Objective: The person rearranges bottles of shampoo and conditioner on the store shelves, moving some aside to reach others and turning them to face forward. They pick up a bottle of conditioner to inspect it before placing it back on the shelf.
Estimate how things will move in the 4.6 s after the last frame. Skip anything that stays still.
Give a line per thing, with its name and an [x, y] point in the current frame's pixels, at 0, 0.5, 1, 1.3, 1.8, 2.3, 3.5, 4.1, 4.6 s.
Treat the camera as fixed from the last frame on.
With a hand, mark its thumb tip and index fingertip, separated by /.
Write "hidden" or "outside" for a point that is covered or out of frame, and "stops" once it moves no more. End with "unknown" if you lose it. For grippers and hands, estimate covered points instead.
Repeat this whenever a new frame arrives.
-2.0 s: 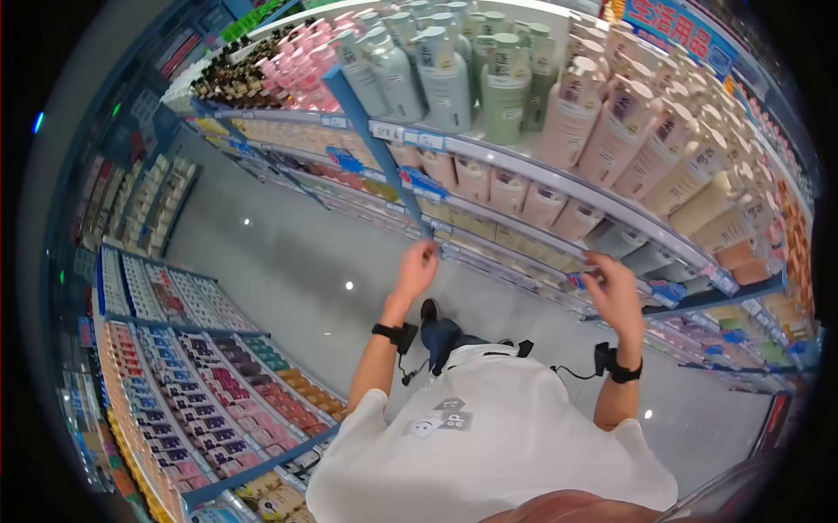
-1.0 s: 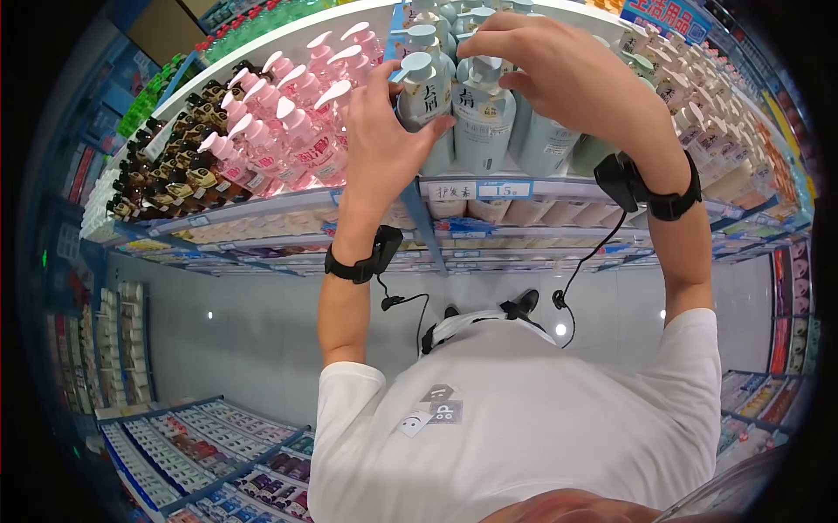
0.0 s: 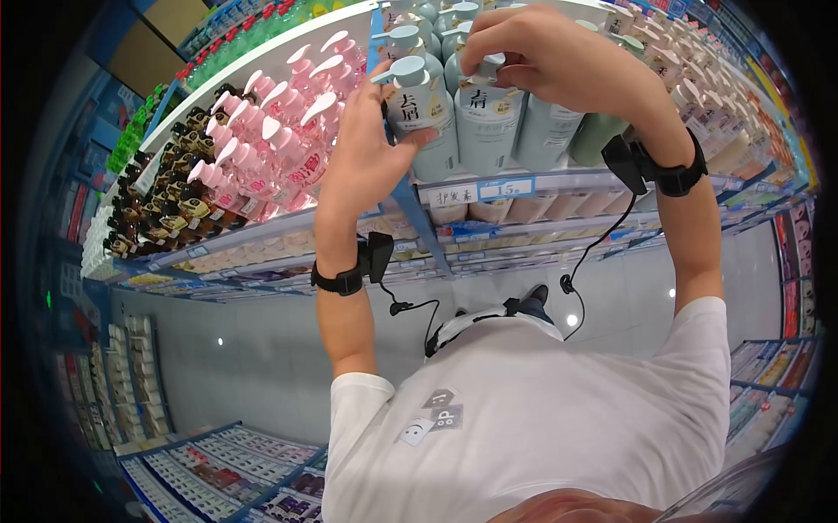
light blue pump bottle: [423, 118] [402, 94] stops
light blue pump bottle: [488, 118] [496, 110] [510, 125] [510, 128] [509, 127] [509, 129] hidden hidden hidden
light blue pump bottle: [549, 131] [549, 131] [554, 114] [554, 116] [550, 117] [548, 118] [559, 119] [565, 118] [571, 118]
green pump bottle: [593, 139] [593, 139] [593, 139] [593, 139] [593, 139] [593, 139] [650, 120] [643, 120] [650, 118]
left hand: [427, 138]/[392, 76] [451, 135]/[439, 88] [505, 107]/[514, 49] [507, 109]/[508, 52] [498, 110]/[506, 55] [496, 107]/[507, 51] [560, 110]/[579, 56] [565, 111]/[582, 56] [569, 110]/[581, 55]
right hand: [511, 80]/[479, 70] [572, 54]/[539, 28] [581, 68]/[566, 51] [589, 92]/[564, 63] [581, 82]/[563, 65] [573, 84]/[554, 61] [642, 81]/[639, 73] [637, 81]/[638, 78] [645, 82]/[645, 81]

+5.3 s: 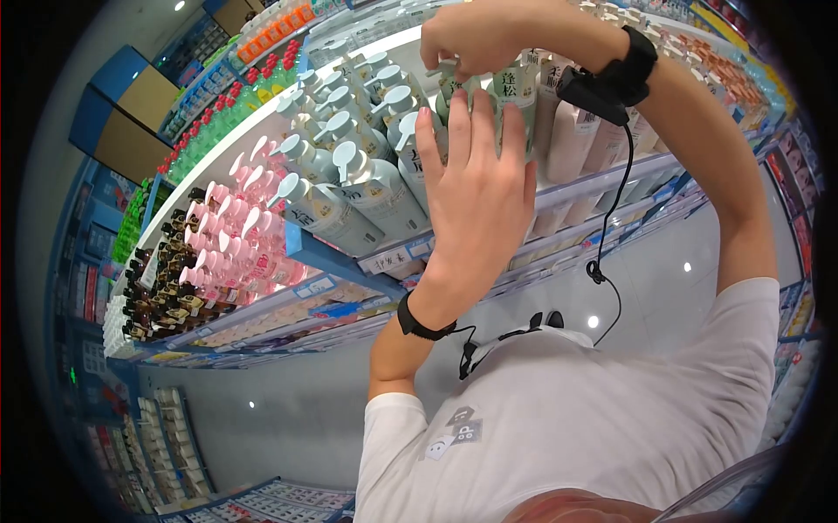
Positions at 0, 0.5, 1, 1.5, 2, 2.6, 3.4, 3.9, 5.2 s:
light blue pump bottle: [380, 196] [380, 196] [380, 196] [380, 196] [380, 196] [380, 196] [380, 196] [380, 196] [356, 217]
green pump bottle: [508, 137] [484, 131] [487, 134] [484, 135] [506, 151] [508, 147] [508, 152] [506, 149] [467, 172]
green pump bottle: [517, 92] [517, 92] [517, 92] [517, 92] [529, 112] [530, 107] [535, 117] [539, 126] hidden
left hand: [523, 167]/[513, 112] [493, 154]/[509, 113] [493, 159]/[503, 121] [505, 167]/[506, 107] [506, 163]/[505, 96] [503, 165]/[504, 93] [502, 164]/[507, 95] [502, 164]/[505, 94] [305, 191]/[287, 174]
right hand: [466, 67]/[444, 62] [467, 71]/[458, 69] [472, 68]/[459, 68] [519, 50]/[491, 45] [531, 63]/[518, 58] [608, 82]/[572, 67] [542, 74]/[539, 63] [545, 80]/[538, 73] [339, 205]/[326, 177]

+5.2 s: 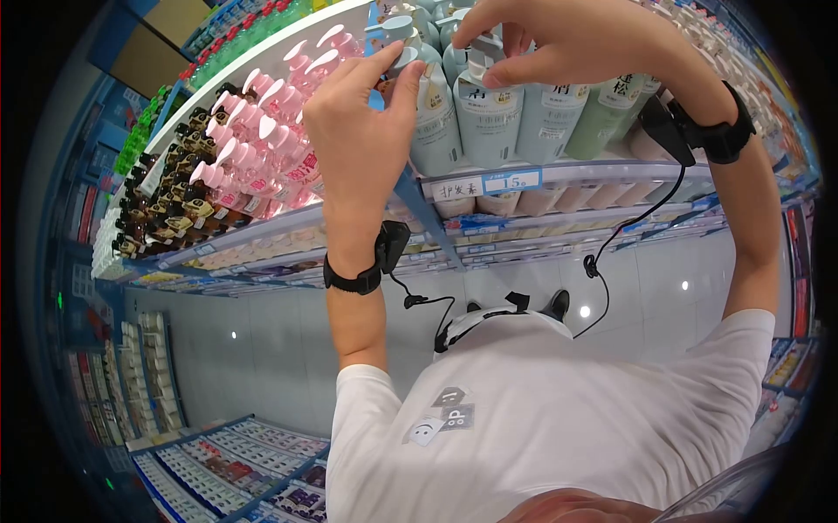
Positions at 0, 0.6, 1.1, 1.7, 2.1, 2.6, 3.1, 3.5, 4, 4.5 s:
light blue pump bottle: [431, 118] [428, 116] [430, 117] [435, 101] stops
light blue pump bottle: [488, 115] [482, 113] [485, 113] [491, 109] [507, 114] [503, 119] [515, 81] stops
light blue pump bottle: [550, 118] [550, 118] [550, 118] [550, 118] [557, 106] [552, 111] [562, 94] stops
green pump bottle: [605, 115] [605, 115] [605, 115] [605, 115] [605, 115] [605, 115] [605, 115] [621, 104] stops
left hand: [421, 71]/[402, 47] [419, 67]/[401, 50] [418, 65]/[396, 50] [453, 70]/[452, 37] [487, 92]/[505, 46] [483, 94]/[498, 52] [510, 93]/[528, 49] [544, 98]/[554, 77] [555, 110]/[556, 78] [555, 108]/[556, 78]
right hand: [513, 82]/[485, 52] [507, 72]/[471, 45] [510, 73]/[483, 49] [588, 41]/[536, 25] [587, 77]/[558, 57] [582, 85]/[550, 70] [599, 75]/[564, 40] [640, 73]/[634, 59] [635, 72]/[641, 62] [655, 87]/[665, 71]

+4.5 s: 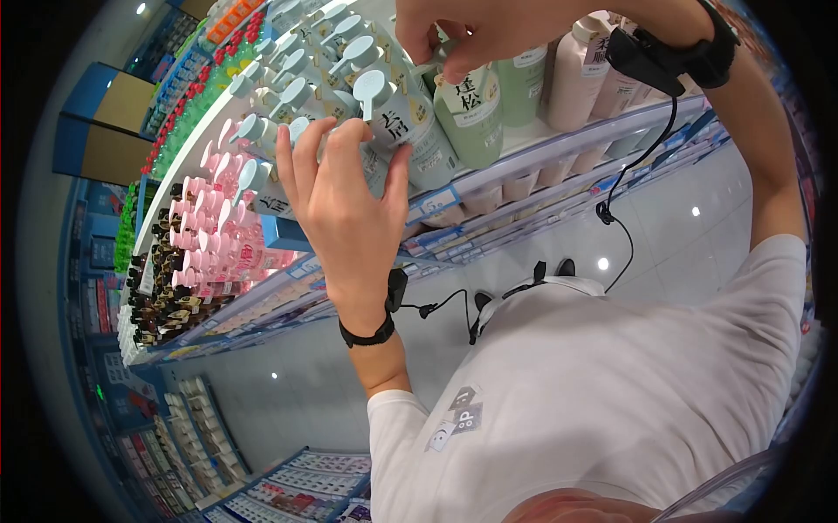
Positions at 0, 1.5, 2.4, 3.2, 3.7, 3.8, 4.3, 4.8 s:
green pump bottle: [469, 111] [466, 92] stops
green pump bottle: [433, 39] [433, 39] [433, 39] [432, 39] [433, 40] [432, 40] [486, 8] hidden
green pump bottle: [521, 84] [535, 78] [534, 90] [531, 65] [531, 65] [531, 65] [531, 65] [555, 85]
left hand: [401, 149]/[370, 131] [478, 133]/[481, 111] [482, 134]/[486, 113] [556, 139]/[554, 108] [552, 153]/[552, 127] [552, 157]/[552, 131] [556, 139]/[565, 120] [554, 73]/[538, 16]
right hand: [475, 85]/[492, 50] [548, 40]/[554, 23] [562, 56]/[559, 33] [440, 19]/[415, 12] [451, 21]/[429, 14] [447, 21]/[425, 14] outside [628, 25]/[604, 20]

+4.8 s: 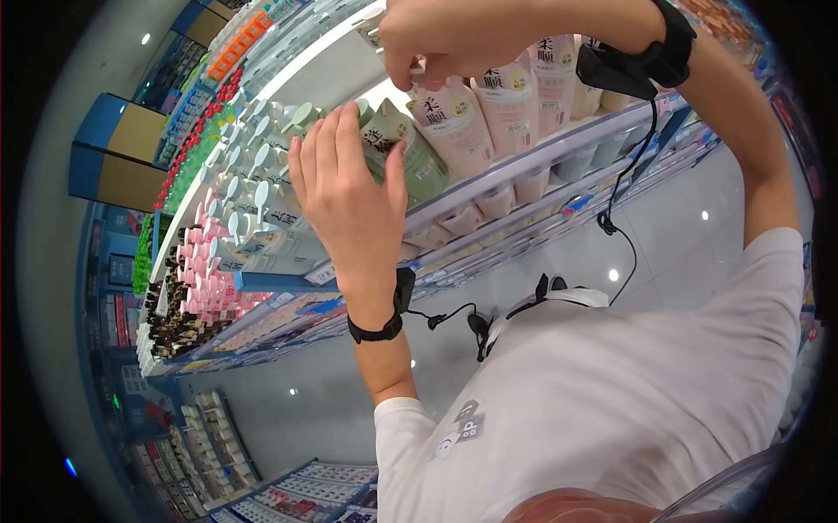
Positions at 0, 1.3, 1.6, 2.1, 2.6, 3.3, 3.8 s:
green pump bottle: [406, 154] hidden hidden [392, 120] stops
pale pink pump bottle: [453, 127] [464, 128] [466, 130] [439, 115] stops
pale pink pump bottle: [508, 107] [516, 103] [517, 101] [542, 97] [538, 103] [532, 101] hidden
pale pink pump bottle: [554, 86] [554, 86] [554, 86] [554, 86] [563, 83] [567, 83] [581, 80]
left hand: [395, 148]/[355, 109] [455, 106]/[444, 64] [454, 108]/[442, 63] [484, 90]/[473, 40] [508, 80]/[495, 39] [509, 82]/[495, 39] [570, 58]/[569, 14]
right hand: [448, 74]/[430, 77] [525, 55]/[524, 42] [522, 56]/[509, 52] [546, 54]/[513, 41] [576, 46]/[567, 31] [578, 51]/[550, 43] [596, 17]/outside

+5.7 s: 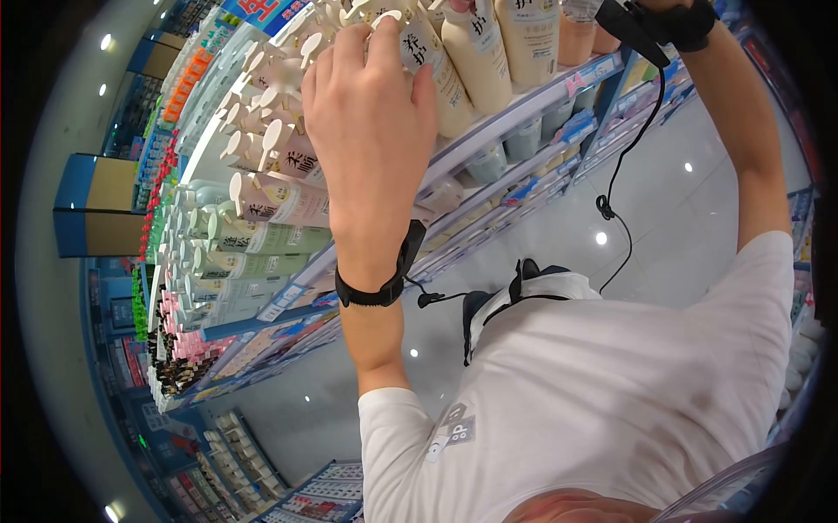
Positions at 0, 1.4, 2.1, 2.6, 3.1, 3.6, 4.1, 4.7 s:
pale pink pump bottle: hidden hidden hidden hidden [218, 175] [218, 175] [219, 177] [227, 159]

